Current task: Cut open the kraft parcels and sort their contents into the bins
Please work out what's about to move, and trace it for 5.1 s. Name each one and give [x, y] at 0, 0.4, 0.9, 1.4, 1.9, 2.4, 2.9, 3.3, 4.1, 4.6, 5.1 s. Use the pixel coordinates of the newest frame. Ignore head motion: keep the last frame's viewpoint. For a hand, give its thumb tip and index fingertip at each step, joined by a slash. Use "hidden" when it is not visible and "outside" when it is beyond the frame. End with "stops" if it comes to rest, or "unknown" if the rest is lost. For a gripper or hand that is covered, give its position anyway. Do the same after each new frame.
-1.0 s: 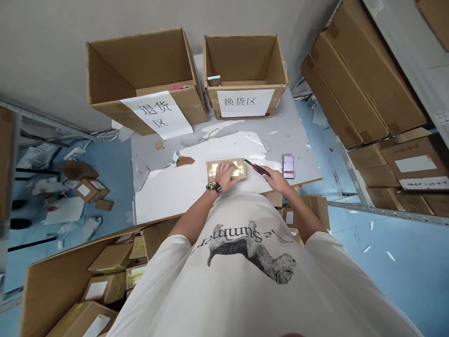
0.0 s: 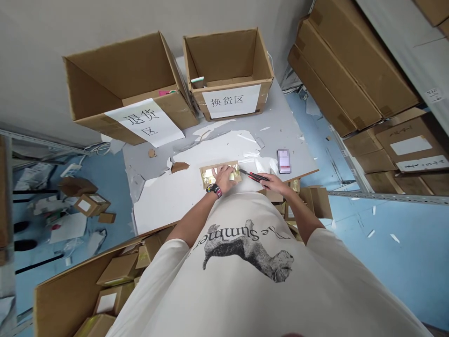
red and black utility knife: [255, 177] [255, 175] [256, 175] [255, 177] [254, 178] [256, 179] [259, 174] [254, 172] [257, 173] [255, 176] [253, 166]
left hand: [236, 184]/[236, 175] [236, 184]/[236, 174] [239, 175]/[236, 173] [236, 176]/[235, 175] [235, 176]/[234, 176] [234, 176]/[234, 175] [232, 174]/[232, 165] stops
right hand: [258, 181]/[254, 175] [257, 180]/[254, 175] [261, 179]/[255, 174] [259, 179]/[254, 176] [255, 181]/[253, 178] [257, 182]/[255, 179] [261, 177]/[258, 175] [257, 175]/[254, 172] [261, 177]/[256, 171] [261, 181]/[254, 174] [257, 167]/[252, 163]

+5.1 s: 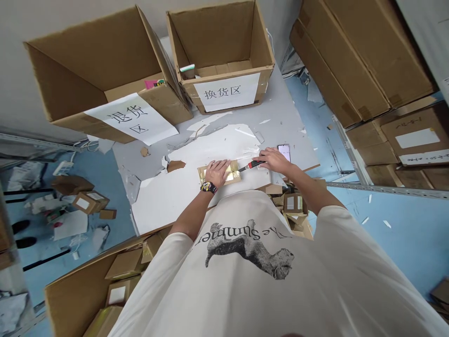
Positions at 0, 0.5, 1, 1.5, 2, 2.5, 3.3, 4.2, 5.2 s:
small taped kraft parcel: [219, 174] [219, 173] [220, 174] [220, 172] [220, 173] [229, 167] stops
red and black utility knife: [253, 164] [253, 162] [256, 157] [250, 156] [189, 173] [207, 179] [201, 187] [207, 189] [210, 190]
left hand: [230, 170]/[232, 161] [230, 170]/[232, 162] [229, 165]/[231, 160] [238, 173]/[234, 159] [186, 170]/[192, 169] [206, 176]/[210, 179] [202, 186]/[204, 187] [209, 192]/[209, 197] [210, 191]/[212, 195]
right hand: [257, 165]/[251, 160] [256, 160]/[253, 155] [259, 161]/[257, 155] [248, 164]/[249, 157] [230, 180]/[224, 169] [228, 180]/[224, 169] [221, 182]/[216, 170] [223, 176]/[219, 168] [225, 174]/[223, 171]

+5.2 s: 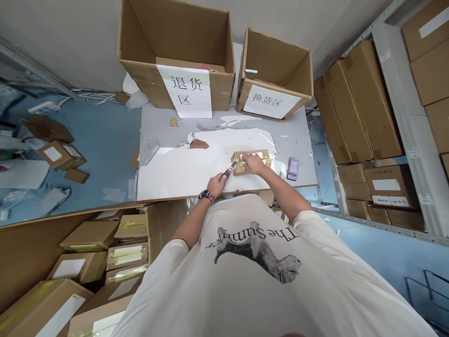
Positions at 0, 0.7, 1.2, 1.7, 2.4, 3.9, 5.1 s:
red and black utility knife: [227, 174] [226, 171] [205, 173] [214, 172] [225, 171] [203, 152] [207, 166]
left hand: [226, 175]/[227, 180] [224, 175]/[224, 178] [201, 171]/[206, 176] unknown
right hand: [245, 164]/[242, 162] [244, 165]/[242, 164] [245, 160]/[241, 152] [243, 162]/[240, 152] [243, 157]/[240, 152] [244, 157]/[240, 153] [264, 153]/[264, 154]

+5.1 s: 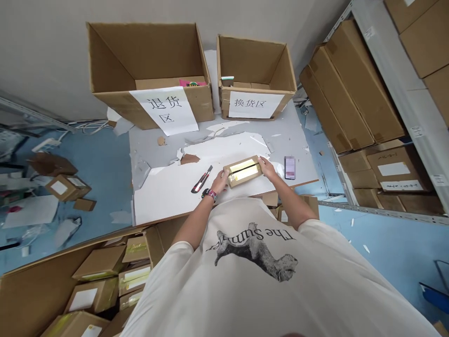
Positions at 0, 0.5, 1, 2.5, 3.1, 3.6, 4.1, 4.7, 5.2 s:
small taped kraft parcel: [243, 171] [241, 174] [238, 167] [238, 166] [241, 176] [241, 173] [235, 165] stops
red and black utility knife: [202, 180] [202, 180] [202, 180] [202, 180] [202, 178] [203, 183] [201, 161] [258, 157] [244, 163]
left hand: [228, 169]/[226, 171] [231, 172]/[221, 168] [225, 172]/[217, 168] [235, 174]/[221, 165] [212, 188]/[210, 176] [210, 187]/[206, 190] [210, 166]/[208, 168] [224, 174]/[220, 160] [222, 170]/[215, 161]
right hand: [257, 158]/[259, 158] [253, 164]/[254, 162] [252, 172]/[254, 162] [251, 178]/[252, 164] [261, 181]/[256, 171] [252, 170]/[254, 166] [247, 163]/[249, 159] [257, 161]/[255, 161] [252, 166]/[244, 162]

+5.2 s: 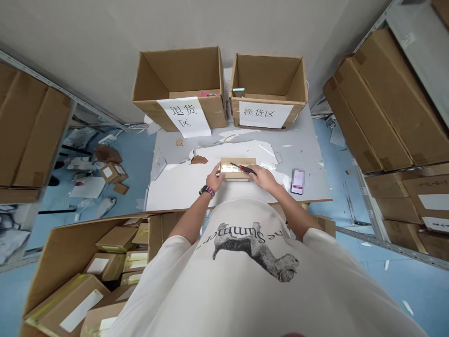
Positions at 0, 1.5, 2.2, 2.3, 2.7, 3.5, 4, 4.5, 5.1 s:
small taped kraft parcel: [238, 168] [239, 169] [242, 171] [242, 170] [242, 170] [241, 170] [240, 170] [227, 165] [226, 166]
red and black utility knife: [244, 168] [253, 169] [273, 172] [274, 172] [277, 175] [282, 178] [273, 171] [251, 165] [244, 155]
left hand: [225, 173]/[220, 164] [225, 172]/[223, 171] [226, 172]/[224, 170] [226, 172]/[223, 167] [242, 175]/[237, 160] [241, 175]/[235, 160] [247, 180]/[248, 167] [242, 175]/[242, 165] [240, 176]/[239, 166]
right hand: [252, 173]/[246, 168] [261, 171]/[255, 170] [282, 175]/[273, 173] [283, 176]/[274, 174] [284, 180]/[275, 175] [284, 184]/[278, 179] [270, 173]/[272, 176] [247, 167]/[251, 169] [243, 158]/[245, 158]

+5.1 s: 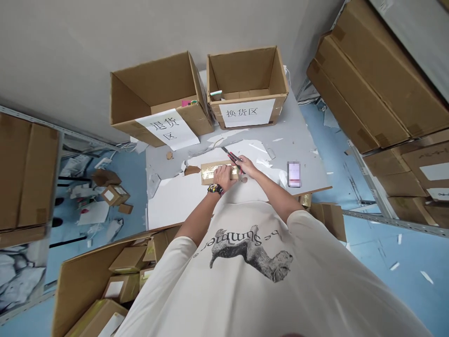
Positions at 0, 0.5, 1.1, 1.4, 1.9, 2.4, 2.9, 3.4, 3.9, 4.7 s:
red and black utility knife: [234, 159] [235, 159] [233, 159] [245, 165] [251, 176] [252, 177] [251, 176] [250, 181] [253, 175] [253, 170]
left hand: [235, 179]/[233, 170] [236, 179]/[233, 169] [237, 183]/[233, 170] [235, 185]/[232, 173] [234, 184]/[233, 173] [235, 183]/[233, 173] [234, 183]/[233, 173] [234, 183]/[233, 173] [233, 179]/[230, 167] [228, 173]/[224, 164]
right hand: [234, 161]/[236, 161] [234, 161]/[236, 161] [234, 163]/[235, 162] [247, 169]/[248, 169] [254, 178]/[254, 179] [257, 178]/[256, 180] [255, 178]/[254, 181] [255, 182]/[254, 184] [257, 179]/[256, 179] [256, 177]/[256, 174]

